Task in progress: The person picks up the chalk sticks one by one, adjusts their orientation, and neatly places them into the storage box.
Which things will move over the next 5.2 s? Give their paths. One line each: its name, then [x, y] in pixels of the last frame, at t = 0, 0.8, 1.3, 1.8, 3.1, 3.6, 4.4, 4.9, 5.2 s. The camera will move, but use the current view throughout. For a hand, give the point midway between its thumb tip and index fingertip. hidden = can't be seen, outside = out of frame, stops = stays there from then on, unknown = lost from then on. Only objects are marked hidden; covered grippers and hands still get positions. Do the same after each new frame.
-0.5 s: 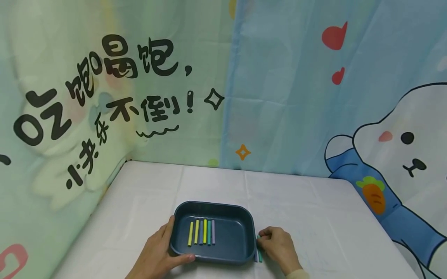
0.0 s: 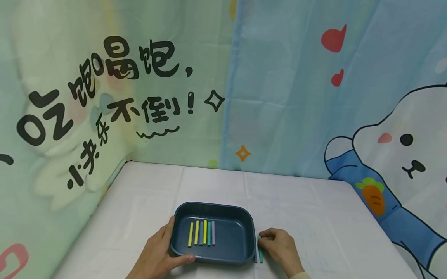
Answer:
green chalk stick: [261, 250] [259, 242] [259, 238] [257, 235] [249, 230] [240, 225] [226, 225] [222, 228] [218, 230]
right hand: [272, 232] [272, 225] [271, 220] [268, 217] [262, 213] [253, 209] [241, 209] [237, 212] [233, 215]

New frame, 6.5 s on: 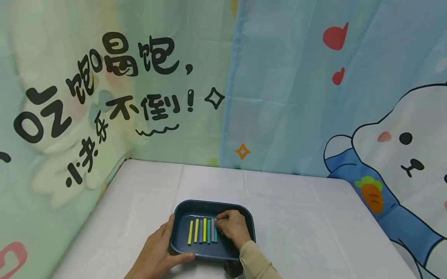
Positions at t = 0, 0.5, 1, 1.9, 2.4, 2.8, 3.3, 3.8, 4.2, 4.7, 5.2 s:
blue chalk stick: [256, 253] [256, 253] [256, 253] [256, 253] [256, 253] [256, 253] [256, 253] [256, 253] [256, 250] [257, 248] [259, 242]
right hand: [231, 216] [231, 215] [235, 212] [259, 205] [270, 209] [271, 218] [269, 224] [267, 227] [266, 227] [268, 225] [271, 218]

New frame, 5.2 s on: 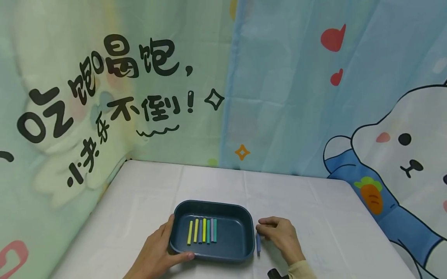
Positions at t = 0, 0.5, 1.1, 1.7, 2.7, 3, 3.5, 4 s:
blue chalk stick: [258, 242] [257, 234] [249, 228] [233, 225] [222, 229] [221, 231] stops
right hand: [270, 218] [269, 211] [261, 208] [247, 206] [236, 210] [235, 213] stops

